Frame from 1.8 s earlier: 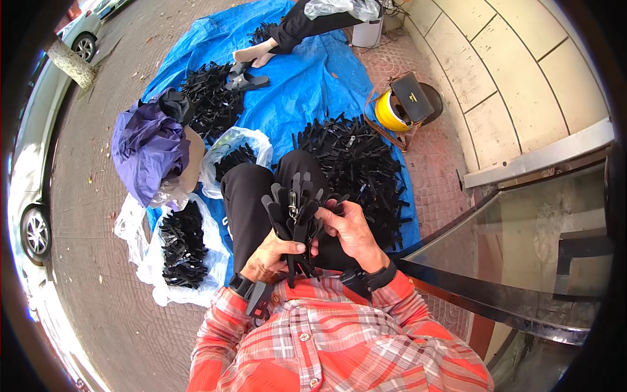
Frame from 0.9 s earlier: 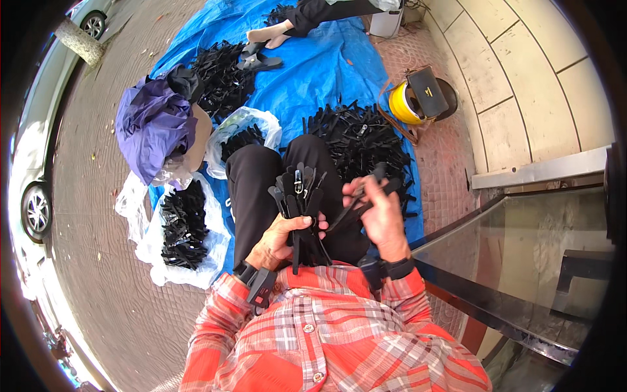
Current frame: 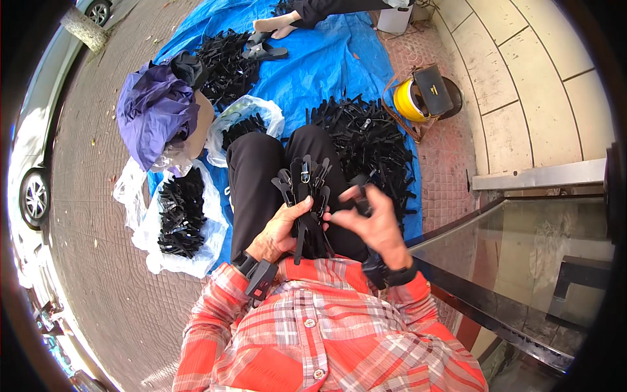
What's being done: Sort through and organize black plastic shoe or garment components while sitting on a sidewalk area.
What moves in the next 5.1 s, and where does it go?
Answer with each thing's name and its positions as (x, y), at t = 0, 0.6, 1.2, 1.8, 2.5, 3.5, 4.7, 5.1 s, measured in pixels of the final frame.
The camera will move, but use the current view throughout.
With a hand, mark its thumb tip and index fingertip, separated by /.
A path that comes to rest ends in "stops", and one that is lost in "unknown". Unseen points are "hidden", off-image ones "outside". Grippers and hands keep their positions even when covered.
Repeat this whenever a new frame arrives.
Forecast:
bunch of black buckle straps: (304, 196) (303, 194) (304, 196) (296, 191) (290, 188) stops
bunch of black buckle straps: (361, 199) (347, 203) (365, 198) (350, 188) (332, 198) (332, 197) (323, 200) (345, 193)
left hand: (311, 200)/(321, 198) (310, 203)/(319, 202) (315, 211)/(320, 202) (313, 211)/(314, 191) (298, 201)/(312, 201) (299, 200)/(304, 191) (299, 203)/(307, 191) (302, 207)/(310, 193)
right hand: (338, 211)/(348, 197) (325, 213)/(332, 202) (357, 185)/(354, 184) (340, 184)/(330, 180) (315, 218)/(320, 202) (325, 215)/(322, 196) (309, 217)/(324, 182) (339, 200)/(333, 184)

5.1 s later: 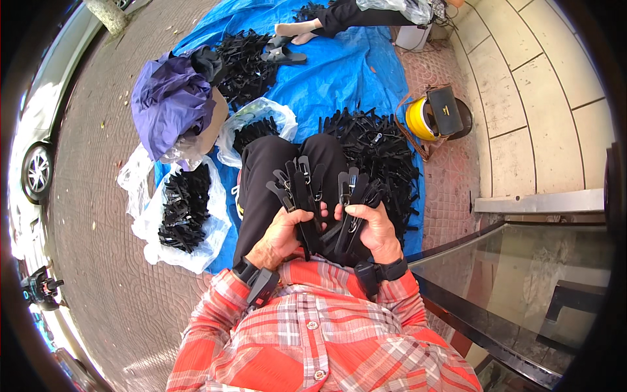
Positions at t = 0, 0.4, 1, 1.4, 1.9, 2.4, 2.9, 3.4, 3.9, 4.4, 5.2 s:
bunch of black buckle straps: (299, 196) (300, 196) (304, 199) (302, 197) (305, 193) (300, 198) (260, 194) (260, 190) (174, 210) (164, 257) (183, 208)
bunch of black buckle straps: (355, 204) (337, 189) (356, 198) (363, 198) (353, 200) (346, 202) (313, 237) (315, 148) (317, 96) (261, 134) (255, 132)
left hand: (310, 213)/(319, 201) (321, 221)/(326, 204) (318, 217)/(325, 203) (315, 213)/(316, 205) (320, 205)/(322, 201) (323, 216)/(319, 210) (274, 212)/(280, 207) (281, 199)/(283, 198) (181, 215)/(182, 204) (174, 266)/(183, 259) (192, 216)/(201, 217)
right hand: (348, 209)/(344, 194) (318, 201)/(334, 175) (349, 197)/(350, 187) (360, 193)/(360, 175) (348, 186)/(345, 173) (340, 193)/(340, 181) (313, 242)/(301, 230) (322, 243)/(314, 243) (305, 95)/(311, 91) (258, 134)/(263, 123) (274, 126)/(273, 122)

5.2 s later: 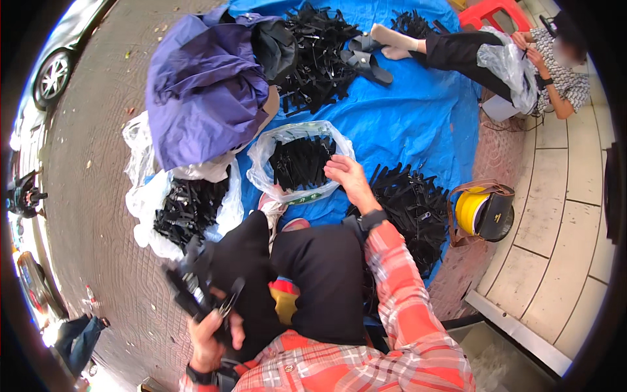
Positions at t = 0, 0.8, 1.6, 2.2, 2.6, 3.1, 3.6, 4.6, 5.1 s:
bunch of black buckle straps: (199, 286) (310, 332) (291, 332) (287, 322) (288, 326) (301, 330) (296, 321) (301, 327) (304, 328)
bunch of black buckle straps: hidden (358, 347) (419, 306) (386, 343) (381, 342) (362, 350) (376, 342) (369, 338) (358, 333)
left hand: (214, 313)/(219, 295) (324, 349)/(329, 335) (313, 353)/(313, 338) (304, 342)/(310, 322) (310, 345)/(311, 324) (312, 343)/(318, 335) (305, 336)/(317, 325) (317, 340)/(323, 328) (318, 343)/(318, 335)
right hand: (331, 169)/(331, 157) (339, 346)/(341, 340) (431, 305)/(422, 301) (384, 336)/(370, 334) (382, 333)/(368, 331) (347, 343)/(346, 341) (377, 333)/(368, 329) (372, 328)/(366, 320) (348, 331)/(358, 317)

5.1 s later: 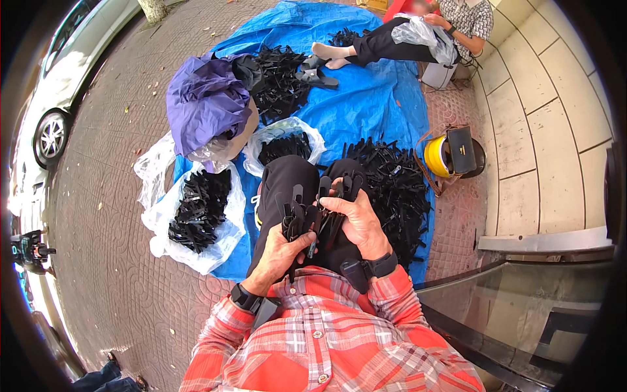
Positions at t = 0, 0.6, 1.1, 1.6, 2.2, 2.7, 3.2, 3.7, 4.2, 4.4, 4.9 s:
bunch of black buckle straps: (298, 220) (291, 222) (300, 222) (292, 226) (305, 251) (241, 223) (212, 244) (215, 229) (217, 213) (217, 214) (232, 213)
bunch of black buckle straps: (338, 199) (332, 209) (331, 203) (354, 211) (332, 212) (374, 154) (280, 145) (293, 152) hidden hidden hidden
left hand: (314, 233)/(313, 230) (307, 232)/(313, 226) (315, 235)/(320, 232) (310, 242)/(319, 234) (320, 261)/(328, 255) (259, 223)/(265, 216) (217, 233)/(216, 231) (218, 232)/(214, 236) (231, 203)/(224, 204) (232, 201)/(225, 206) (239, 202)/(239, 200)
right hand: (329, 198)/(334, 188) (313, 219)/(320, 194) (315, 208)/(325, 186) (347, 212)/(342, 191) (325, 224)/(316, 194) (376, 134)/(373, 125) (279, 145)/(286, 132) (277, 164)/(285, 145) (368, 178)/(370, 168) (372, 184)/(381, 176) (378, 190)/(381, 182)

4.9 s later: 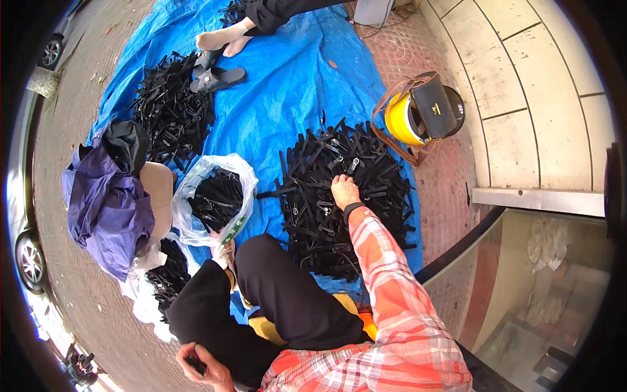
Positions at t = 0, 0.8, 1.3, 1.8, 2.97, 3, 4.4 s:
handful of black buckle straps: (343, 178) (400, 250) (348, 315) (316, 322) (314, 315) (314, 317) (315, 320)
bunch of black buckle straps: hidden hidden hidden hidden (387, 352) (390, 349) (401, 314)
left hand: (194, 347)/(193, 345) (364, 286)/(368, 272) (353, 330)/(357, 309) (315, 302)/(324, 297) (334, 319)/(332, 311) (335, 321)/(334, 313) (330, 337)/(323, 308)
right hand: (340, 189)/(340, 176) (399, 257)/(396, 251) (346, 334)/(336, 323) (343, 335)/(335, 329) (375, 352)/(376, 344) (393, 343)/(393, 335) (410, 296)/(404, 294)

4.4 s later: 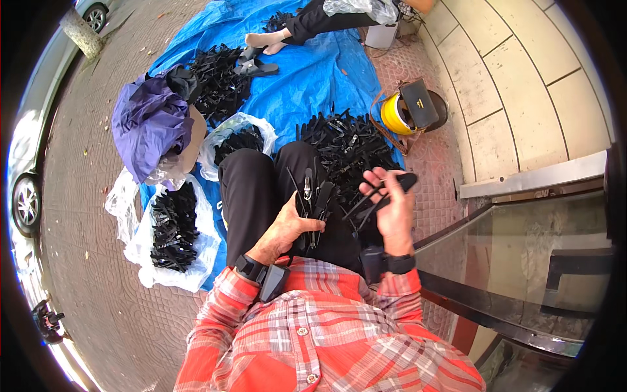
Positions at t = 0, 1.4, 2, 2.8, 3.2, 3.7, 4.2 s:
handful of black buckle straps: (312, 206) (318, 218) (311, 238) (311, 238) (317, 224) (313, 214) (309, 207)
bunch of black buckle straps: (386, 194) (391, 192) (323, 230) (336, 208) (363, 191) (360, 203) (353, 204)
left hand: (323, 226)/(321, 198) (325, 238)/(326, 205) (307, 239)/(321, 216) (288, 188)/(324, 214) (294, 192)/(330, 209) (321, 222)/(327, 200) (319, 216)/(320, 202)
right hand: (391, 169)/(386, 173) (390, 174)/(382, 172) (322, 232)/(309, 219) (311, 239)/(297, 233) (341, 194)/(348, 174) (337, 205)/(348, 197) (337, 201)/(339, 199)

